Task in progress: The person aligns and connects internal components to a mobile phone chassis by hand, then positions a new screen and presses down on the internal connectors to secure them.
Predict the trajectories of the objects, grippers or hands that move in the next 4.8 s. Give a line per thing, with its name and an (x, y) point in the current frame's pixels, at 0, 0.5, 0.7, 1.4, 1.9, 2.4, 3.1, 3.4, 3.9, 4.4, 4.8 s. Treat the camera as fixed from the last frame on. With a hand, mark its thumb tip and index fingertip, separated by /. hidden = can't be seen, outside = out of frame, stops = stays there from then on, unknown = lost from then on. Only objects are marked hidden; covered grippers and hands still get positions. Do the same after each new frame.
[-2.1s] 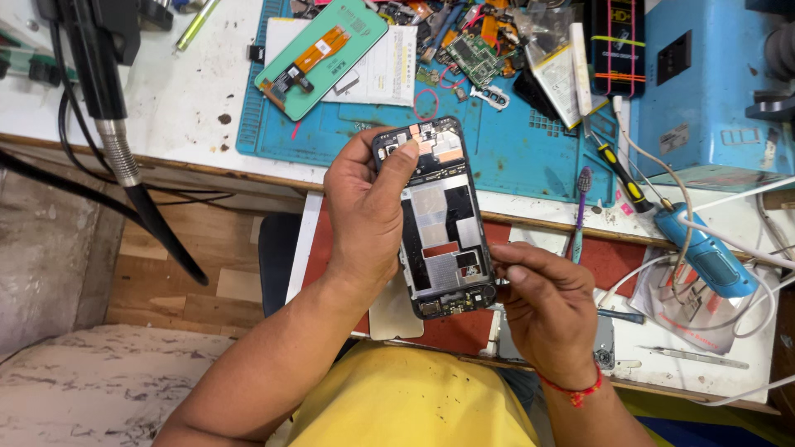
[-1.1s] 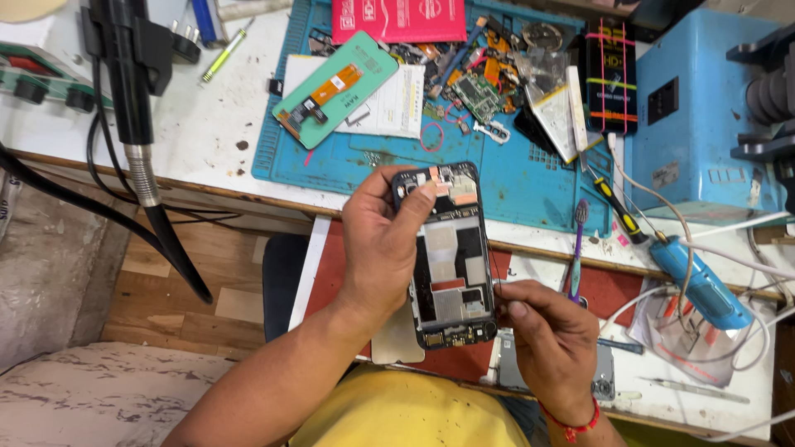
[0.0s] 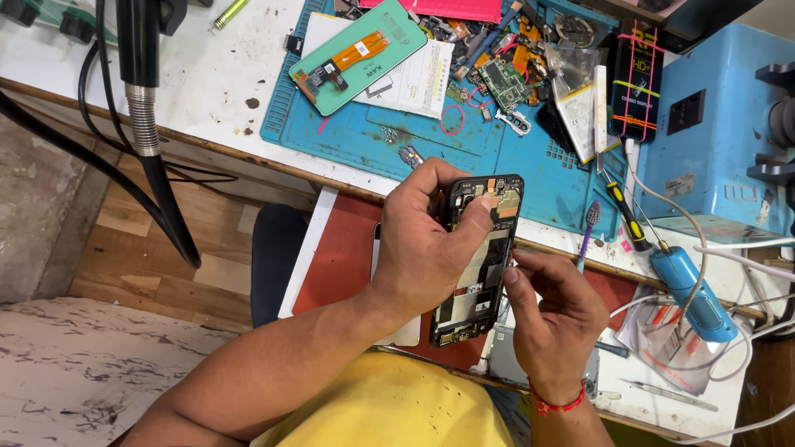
black opened phone chassis: (478, 262) (474, 269) (475, 270) (482, 272) (482, 262) (464, 226) (509, 289) (547, 223) (554, 216) (513, 246) (502, 262)
left hand: (487, 203)/(471, 203) (476, 211)/(462, 211) (477, 211)/(462, 211) (485, 210)/(470, 209) (477, 192)/(466, 187) (444, 147)/(438, 145) (445, 313)/(446, 275) (494, 277)/(490, 261) (488, 258)/(503, 246) (481, 250)/(489, 242) (468, 232)/(479, 224)
right hand: (510, 274)/(519, 255) (519, 275)/(531, 257) (519, 275)/(527, 257) (526, 276)/(530, 246) (517, 279)/(532, 260) (511, 283)/(522, 263) (604, 255)/(608, 229) (535, 281)/(568, 231) (540, 284)/(570, 219) (511, 311)/(539, 244) (503, 323)/(531, 255)

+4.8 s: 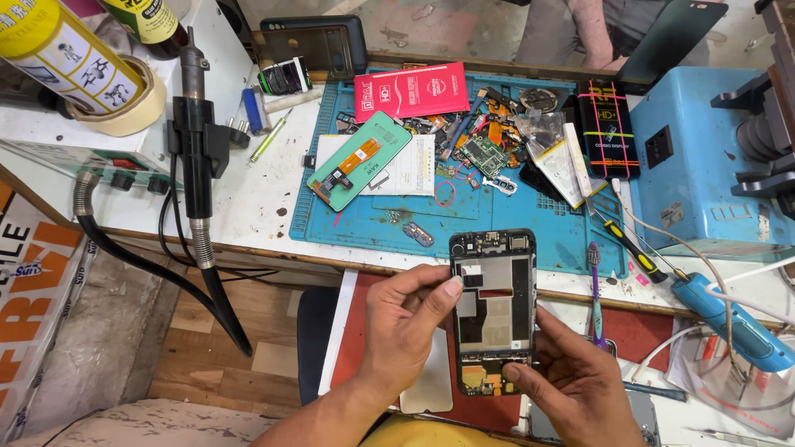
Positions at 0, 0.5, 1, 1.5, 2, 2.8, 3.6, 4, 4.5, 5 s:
black opened phone chassis: (493, 312) (490, 314) (489, 317) (489, 317) (485, 318) (484, 315) (485, 320) (484, 324) (479, 327) (474, 331)
left hand: (450, 290)/(462, 281) (447, 279)/(458, 274) (447, 276)/(448, 271) (438, 280)/(448, 267) (441, 281)/(445, 274) (445, 291)/(452, 275) (446, 289)/(453, 279) (447, 291)/(450, 288) (442, 282)/(444, 282) (448, 285)/(440, 291)
right hand: (512, 371)/(526, 301) (508, 372)/(522, 304) (507, 375)/(517, 306) (508, 375)/(519, 306) (502, 376)/(511, 308) (497, 374)/(507, 313) (498, 381)/(509, 319) (497, 383)/(506, 319) (492, 385)/(501, 321) (487, 391)/(491, 324)

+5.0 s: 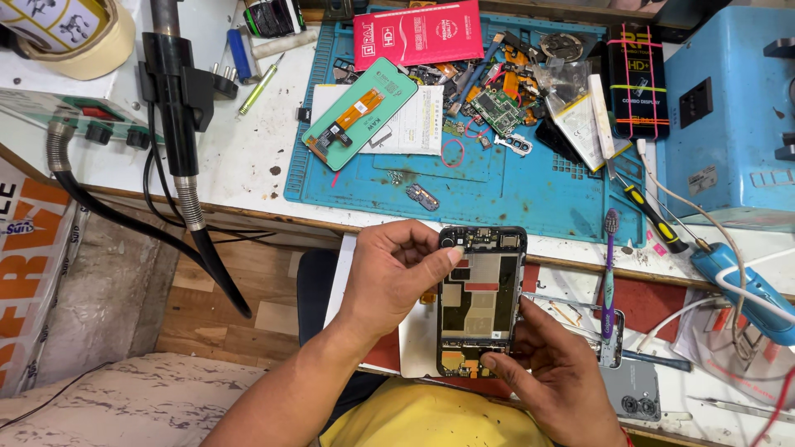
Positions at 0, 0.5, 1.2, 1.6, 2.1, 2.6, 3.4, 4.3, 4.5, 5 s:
black opened phone chassis: (481, 302) (482, 306) (487, 299) (490, 300) (507, 289) (496, 310) (462, 282) (467, 283) stops
left hand: (455, 253)/(447, 259) (458, 256)/(453, 264) (457, 312)/(467, 325) (459, 313)/(472, 315) (469, 335)/(476, 340) (440, 283)/(445, 277) (453, 223)/(455, 216) (455, 224)/(457, 215) (458, 224)/(460, 217) (463, 227)/(465, 220)
right hand: (491, 361)/(500, 293) (495, 361)/(503, 295) (482, 358)/(507, 295) (478, 351)/(495, 294) (519, 314)/(558, 272) (560, 334)/(550, 286) (537, 319)/(522, 292) (541, 316)/(527, 294) stops

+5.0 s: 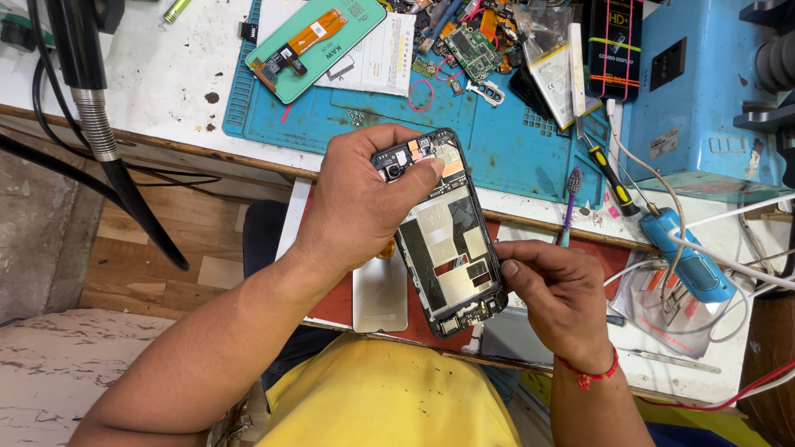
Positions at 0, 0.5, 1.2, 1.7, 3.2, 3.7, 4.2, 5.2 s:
black opened phone chassis: (440, 232) (438, 230) (445, 230) (445, 232) (442, 227) (429, 217) (432, 214) (441, 221)
left hand: (438, 166)/(440, 160) (439, 165)/(439, 156) (446, 164)/(445, 157) (448, 163)/(445, 162) (440, 160)/(439, 154) (414, 148)/(419, 143) (414, 145)/(418, 143) (429, 156)/(432, 152)
right hand: (509, 266)/(496, 249) (502, 279)/(494, 248) (534, 266)/(507, 249) (509, 261)/(501, 249) (521, 275)/(516, 250) (481, 292)/(508, 271) (542, 266)/(529, 247) (536, 260)/(512, 250)

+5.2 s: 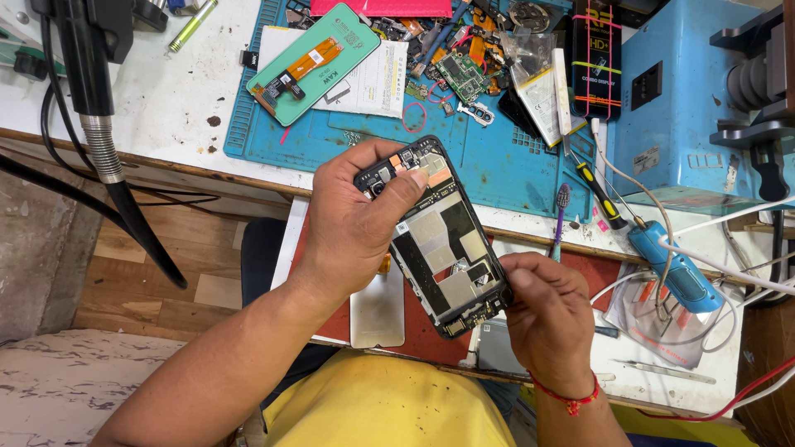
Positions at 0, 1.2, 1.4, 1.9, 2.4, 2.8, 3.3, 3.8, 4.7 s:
black opened phone chassis: (434, 237) (439, 249) stops
left hand: (421, 176)/(423, 172) (430, 184)/(432, 179) (430, 184)/(433, 179) (432, 185)/(435, 180) stops
right hand: (526, 273)/(503, 264) (511, 275)/(506, 255) (508, 275)/(506, 256) (510, 277)/(507, 258) (505, 279)/(504, 256) (505, 277)/(504, 257) (514, 280)/(507, 260) (507, 280)/(506, 260) (516, 279)/(506, 259)

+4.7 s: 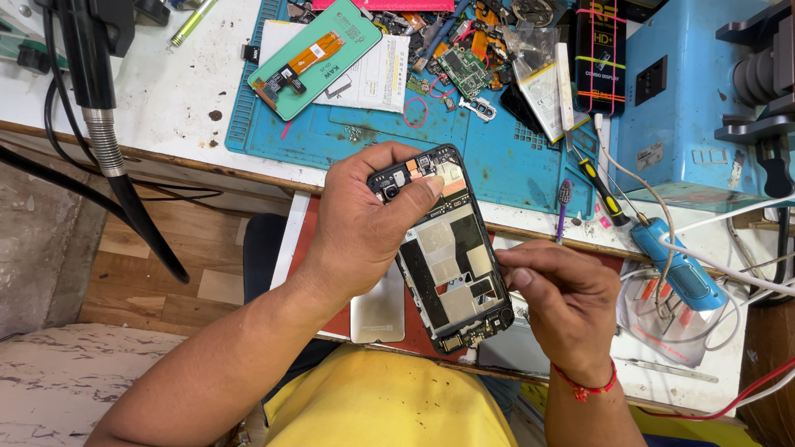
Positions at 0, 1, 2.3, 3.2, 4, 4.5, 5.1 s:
black opened phone chassis: (441, 248) (436, 240) (433, 240) (435, 240) (428, 232) (425, 241) (432, 223)
left hand: (437, 183)/(438, 176) (427, 173)/(427, 171) (424, 176)/(425, 174) (427, 178)/(428, 175) (412, 163)/(414, 160) (401, 160)/(402, 154) (415, 181)/(415, 181)
right hand: (518, 274)/(509, 254) (506, 291)/(501, 249) (510, 272)/(506, 257) (508, 277)/(507, 259) (520, 287)/(513, 260) (498, 316)/(516, 292) (493, 274)/(523, 224)

